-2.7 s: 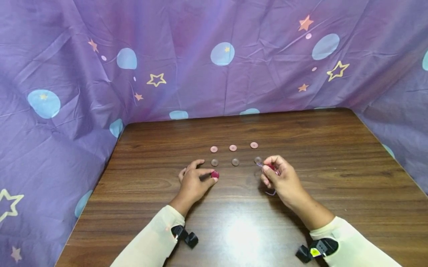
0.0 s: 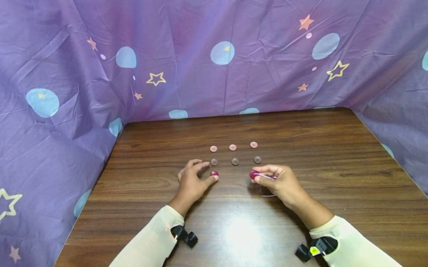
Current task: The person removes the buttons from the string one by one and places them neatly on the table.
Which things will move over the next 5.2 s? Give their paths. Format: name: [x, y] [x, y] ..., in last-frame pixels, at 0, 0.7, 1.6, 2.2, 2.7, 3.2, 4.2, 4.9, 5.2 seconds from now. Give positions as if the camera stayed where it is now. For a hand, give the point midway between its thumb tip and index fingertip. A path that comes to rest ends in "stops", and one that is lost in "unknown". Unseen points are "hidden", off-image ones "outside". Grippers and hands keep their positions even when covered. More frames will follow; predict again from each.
purple string: [269, 177] [270, 176] [269, 176] [270, 175] [269, 175] [269, 176] [271, 168] [277, 160] [280, 159]
dark red button: [254, 174] [254, 173] [253, 173] [252, 172] [251, 173] [250, 174] [245, 172] stops
left hand: [220, 170] [233, 171] [250, 170] [256, 171] [258, 174] [257, 175] [252, 172] stops
right hand: [259, 174] [258, 173] [259, 173] [260, 172] [259, 172] [259, 173] [265, 168] [276, 160] [279, 158]

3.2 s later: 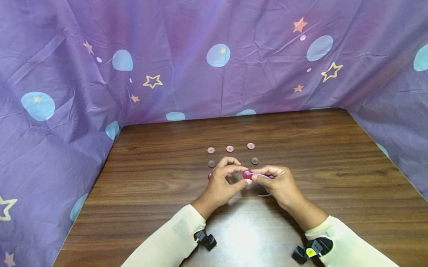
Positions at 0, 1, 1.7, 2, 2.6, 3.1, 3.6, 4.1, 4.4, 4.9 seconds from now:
purple string: [266, 177] [268, 169] [274, 161] [276, 159] stops
dark red button: [247, 175] [242, 173] [241, 172] [239, 172] [233, 170] [233, 173] stops
left hand: [254, 175] [249, 173] [248, 173] [247, 172] [241, 171] [240, 174] stops
right hand: [256, 174] [262, 168] [272, 161] [276, 159] [277, 158] [276, 158] stops

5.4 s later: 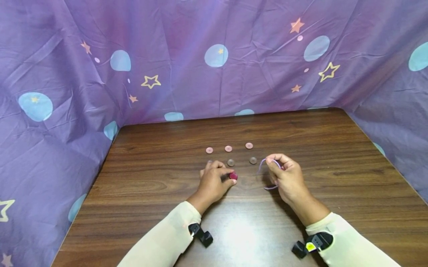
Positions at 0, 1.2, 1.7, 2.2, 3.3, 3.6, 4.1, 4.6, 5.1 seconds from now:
purple string: [275, 161] [272, 160] [268, 161] [269, 163] [260, 169] [261, 170] [262, 178] [263, 180] [262, 177]
dark red button: hidden hidden hidden [271, 165] [261, 165] [259, 167] [258, 175] stops
left hand: [241, 175] [240, 174] [240, 174] [240, 173] [238, 165] [239, 166] [241, 168] stops
right hand: [272, 159] [271, 159] [271, 160] [269, 163] [262, 164] [259, 167] [261, 171] [257, 175] [257, 174]

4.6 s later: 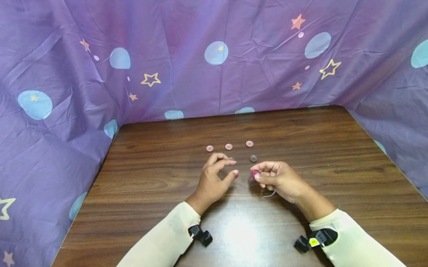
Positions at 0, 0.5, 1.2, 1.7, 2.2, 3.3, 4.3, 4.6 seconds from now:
purple string: [263, 178] [262, 175] [263, 172] [261, 171] [260, 173] [259, 173] [267, 159] [273, 155]
dark red button: [255, 174] [258, 172] [254, 170] [252, 171] [248, 174] [247, 174] stops
left hand: [242, 167] [243, 168] [247, 170] [249, 172] stops
right hand: [258, 173] [257, 173] [258, 172] [256, 171] [256, 173] [257, 173] [272, 158] [278, 153]

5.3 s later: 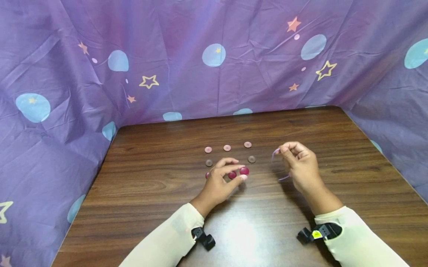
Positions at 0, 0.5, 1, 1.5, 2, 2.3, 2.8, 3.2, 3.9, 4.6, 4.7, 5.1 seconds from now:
purple string: [278, 151] [277, 151] [281, 149] [293, 149] [303, 149] stops
dark red button: [244, 171] [244, 172] [245, 172] [247, 171] [252, 171] [253, 172] stops
left hand: [250, 171] [250, 172] [251, 172] [255, 171] [258, 170] [260, 172] stops
right hand: [285, 148] [284, 148] [289, 146] [301, 148] [310, 147] stops

